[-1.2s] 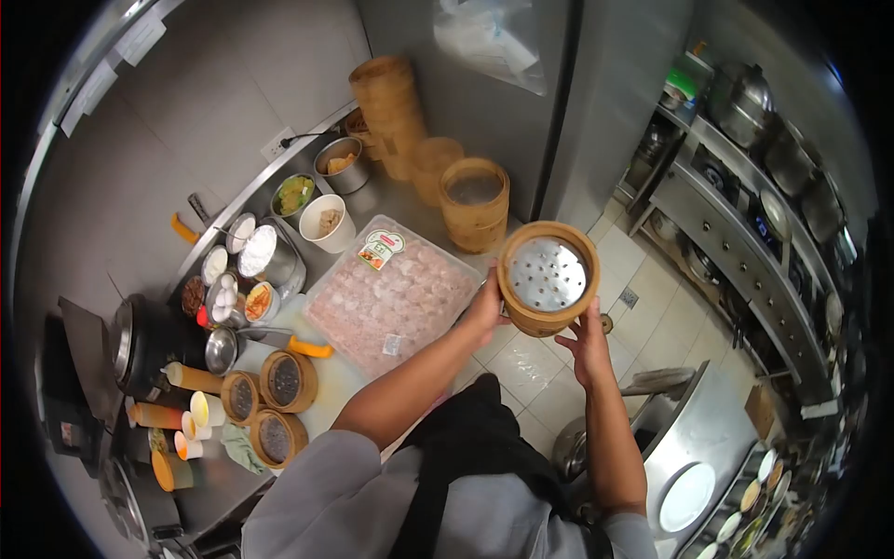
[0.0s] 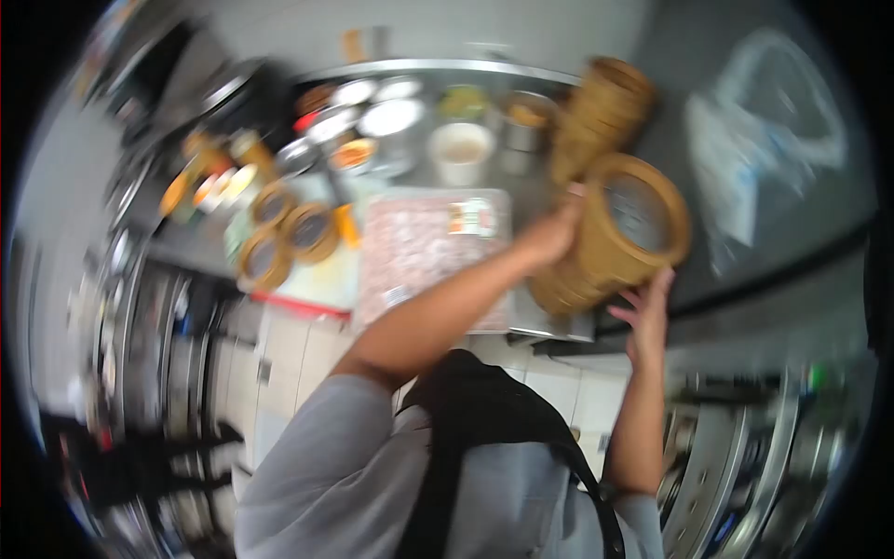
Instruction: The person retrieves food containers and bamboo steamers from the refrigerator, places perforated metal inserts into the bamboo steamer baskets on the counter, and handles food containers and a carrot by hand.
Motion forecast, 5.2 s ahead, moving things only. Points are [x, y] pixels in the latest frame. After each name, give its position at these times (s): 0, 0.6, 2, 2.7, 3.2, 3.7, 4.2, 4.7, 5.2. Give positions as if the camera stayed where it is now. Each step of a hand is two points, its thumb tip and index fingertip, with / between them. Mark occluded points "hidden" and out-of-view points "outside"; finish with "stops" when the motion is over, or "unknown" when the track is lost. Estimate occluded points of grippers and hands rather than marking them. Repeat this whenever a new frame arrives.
peeled carrot: hidden outside outside outside outside [186, 424] [213, 288] [229, 243] [162, 238]
green cloth: [237, 240] [237, 240] [237, 240] [237, 240] [237, 240] [237, 240] [237, 240] [242, 226] [186, 244]
bamboo steamer with metal insert: [264, 259] [264, 259] [264, 259] [264, 259] [264, 259] [264, 259] [264, 259] [248, 258] [228, 253]
left hand: [575, 183]/[577, 208] [442, 305]/[447, 296] outside outside outside [195, 439]/[193, 427] [218, 296]/[212, 288] [227, 250]/[229, 236] [167, 238]/[164, 235]
right hand: [664, 269]/[642, 260] [501, 358]/[503, 350] [336, 476]/[336, 469] [275, 495]/[274, 488] [251, 509]/[246, 502] [173, 419]/[172, 405] [250, 248]/[255, 228] [244, 257]/[245, 238] [217, 277]/[215, 267]

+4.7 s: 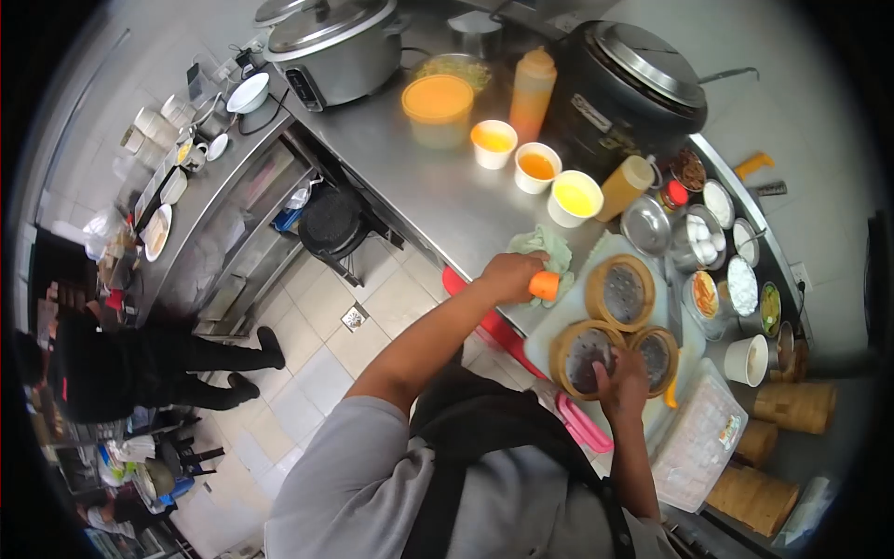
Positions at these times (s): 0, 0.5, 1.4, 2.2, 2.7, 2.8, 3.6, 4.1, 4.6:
peeled carrot: [541, 285] [375, 143] [369, 101] [475, 180] [450, 139] [457, 153] [465, 224] [473, 239] [479, 229]
green cloth: [545, 253] [410, 182] stops
bamboo steamer with metal insert: [588, 359] [553, 322] [498, 241] stops
bamboo steamer with metal insert: [620, 292] [620, 292] [615, 287] [568, 273] stops
metal bowl of chopped vegetables: [453, 74] [453, 74] [453, 74] [453, 74] [453, 74] [452, 79] [513, 60] stops
left hand: [528, 289]/[537, 267] [395, 162]/[386, 150] [396, 109]/[390, 110] [472, 203]/[502, 206] [405, 74]/[403, 80] [420, 79]/[421, 86] [496, 52]/[502, 62] [507, 57]/[512, 65] [501, 52]/[505, 64]
right hand: [596, 368]/[614, 348] [531, 355]/[535, 339] [595, 305]/[606, 294] [468, 244]/[525, 211] [470, 169]/[508, 177] [474, 180]/[513, 189] [480, 238]/[517, 263] [484, 252]/[516, 279] [486, 248]/[510, 267]

